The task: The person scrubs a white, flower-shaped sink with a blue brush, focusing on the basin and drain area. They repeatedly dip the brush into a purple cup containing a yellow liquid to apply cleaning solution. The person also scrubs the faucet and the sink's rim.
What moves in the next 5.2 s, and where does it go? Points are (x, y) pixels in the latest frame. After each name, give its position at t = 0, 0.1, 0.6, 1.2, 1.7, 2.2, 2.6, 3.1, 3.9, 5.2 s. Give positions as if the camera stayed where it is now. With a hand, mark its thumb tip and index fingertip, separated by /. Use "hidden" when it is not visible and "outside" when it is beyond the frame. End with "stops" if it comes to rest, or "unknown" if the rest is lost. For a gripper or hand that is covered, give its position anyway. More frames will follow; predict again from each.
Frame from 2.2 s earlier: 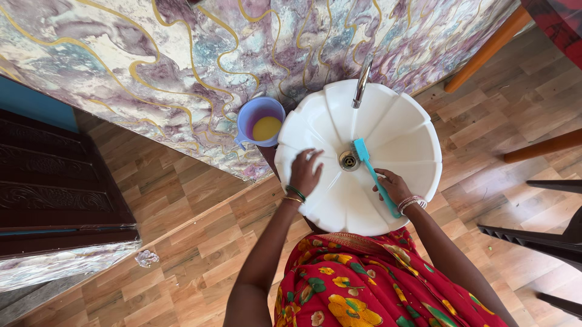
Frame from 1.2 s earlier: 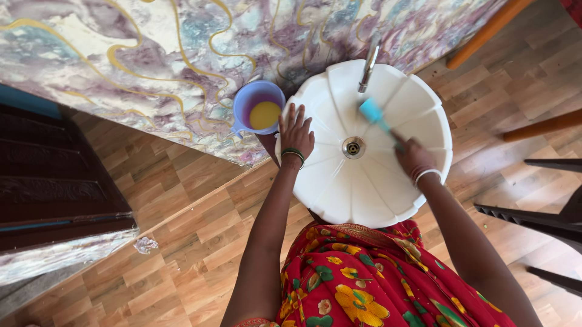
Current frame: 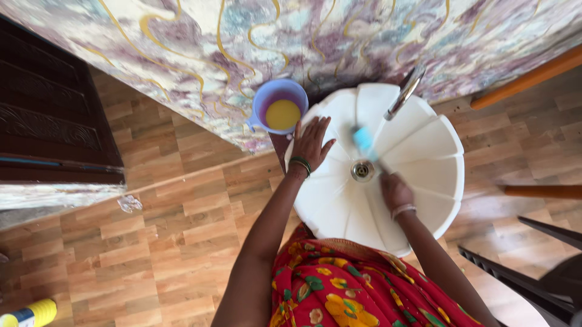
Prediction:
turquoise scrub brush: (376, 161) (348, 178) (357, 170) (345, 179) (354, 174) (365, 165) (401, 151) (403, 150) (437, 170) (385, 209)
right hand: (379, 175)/(380, 172) (361, 190)/(358, 184) (369, 190)/(363, 172) (361, 194)/(355, 180) (367, 191)/(361, 173) (376, 185)/(374, 165) (397, 171)/(403, 152) (398, 172)/(404, 155) (442, 194)/(440, 176) (389, 223)/(387, 206)

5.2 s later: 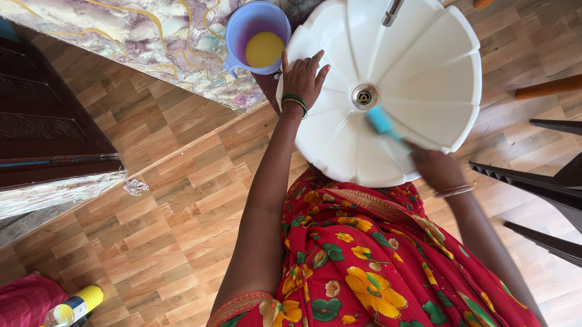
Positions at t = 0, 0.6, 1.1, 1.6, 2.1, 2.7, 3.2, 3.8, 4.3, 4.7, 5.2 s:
turquoise scrub brush: (400, 141) (384, 141) (393, 137) (393, 145) (384, 124) (387, 78) (369, 101) (388, 31) (365, 53) (371, 49) (393, 96)
left hand: (327, 66)/(321, 50) (332, 71)/(324, 53) (324, 74)/(323, 53) (329, 57)/(326, 45) (337, 52)/(333, 37) (342, 39)/(332, 13) (344, 34)/(333, 9) (345, 34)/(323, 5) stops
right hand: (407, 155)/(402, 137) (398, 157)/(390, 143) (402, 154)/(397, 139) (403, 159)/(396, 146) (407, 142)/(394, 124) (408, 96)/(398, 84) (395, 110)/(383, 102) (406, 55)/(397, 38) (385, 70)/(376, 51) (388, 68)/(380, 47) (408, 111)/(398, 94)

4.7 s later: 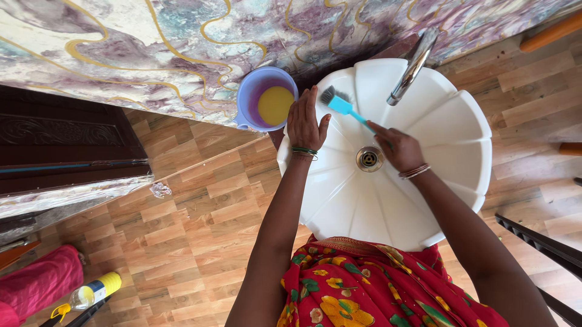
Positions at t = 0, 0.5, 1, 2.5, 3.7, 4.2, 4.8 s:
turquoise scrub brush: (361, 120) (381, 163) (373, 156) (361, 120) (388, 170) (387, 128) (399, 124)
left hand: (329, 114)/(312, 86) (328, 111)/(312, 86) (328, 111)/(310, 86) (329, 109)/(317, 86) (328, 109)/(320, 89) (331, 110)/(324, 90) (332, 109)/(326, 90)
right hand: (376, 138)/(369, 120) (393, 180)/(386, 161) (385, 178)/(381, 158) (368, 141)/(369, 121) (395, 207)/(399, 181) (389, 165)/(389, 146) (395, 161)/(397, 143)

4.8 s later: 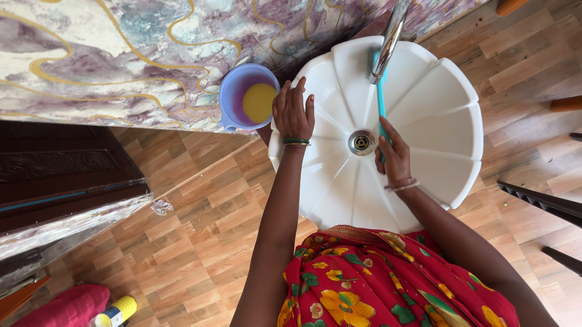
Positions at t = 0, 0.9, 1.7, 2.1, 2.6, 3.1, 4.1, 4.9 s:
turquoise scrub brush: (381, 102) (369, 141) (405, 120) (411, 169) (390, 156) (453, 157) (463, 191) (395, 173)
left hand: (312, 94)/(303, 77) (314, 95)/(306, 78) (313, 98)/(308, 86) (314, 96)/(314, 87) (312, 96)/(314, 89) (315, 94)/(318, 88) stops
right hand: (382, 139)/(382, 121) (375, 169)/(375, 151) (408, 152)/(410, 136) (454, 178)/(459, 155) (424, 163)/(423, 161) (497, 151)/(498, 142) (534, 187)/(517, 185) (433, 186)/(426, 182)

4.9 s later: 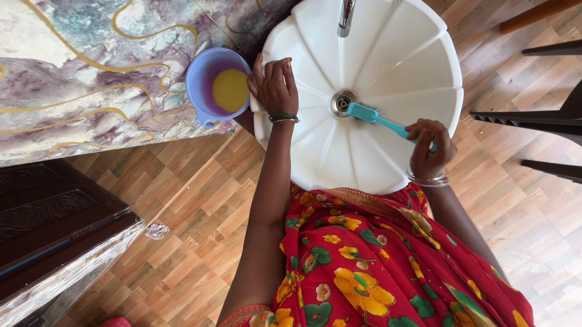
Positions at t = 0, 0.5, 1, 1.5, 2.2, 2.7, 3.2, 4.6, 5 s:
turquoise scrub brush: (389, 124) (390, 115) (361, 128) (364, 125) (400, 143) (360, 138) (364, 144) (331, 160) (352, 120)
left hand: (286, 63)/(289, 60) (286, 63)/(288, 62) (285, 67)/(287, 66) (284, 67)/(286, 65) (285, 68)/(288, 68) (285, 70)/(285, 72) (284, 72)/(285, 75) (281, 83)/(285, 78) (257, 84)/(275, 72)
right hand: (431, 126)/(424, 124) (418, 125)/(417, 121) (372, 154)/(367, 145) (387, 153)/(376, 142) (412, 181)/(408, 150) (380, 167)/(370, 142) (379, 166)/(373, 150) (360, 171)/(344, 160) (373, 140)/(362, 125)

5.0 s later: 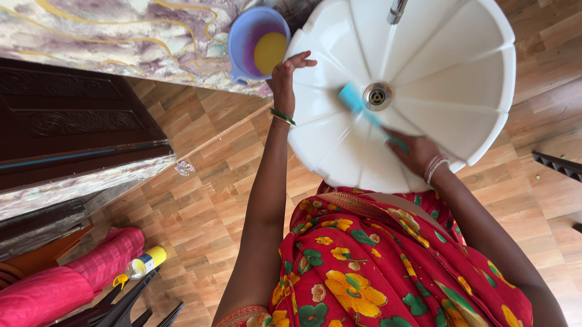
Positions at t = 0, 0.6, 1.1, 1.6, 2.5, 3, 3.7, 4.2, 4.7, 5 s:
turquoise scrub brush: (374, 120) (364, 123) (386, 101) (432, 71) (382, 106) (366, 124) (407, 84) (376, 109) (361, 133) (432, 77)
left hand: (286, 61)/(309, 52) (298, 64)/(318, 60) (312, 66)/(301, 41) (321, 70)/(305, 44) (323, 71)/(313, 47) (325, 72)/(315, 47) (325, 71)/(315, 47) (324, 71)/(316, 49) stops
right hand: (388, 146)/(382, 127) (384, 144)/(377, 127) (394, 132)/(393, 108) (418, 114)/(430, 88) (399, 131)/(396, 109) (392, 145)/(383, 123) (414, 120)/(417, 98) (397, 136)/(391, 113) (389, 151)/(377, 135) (427, 114)/(434, 91)

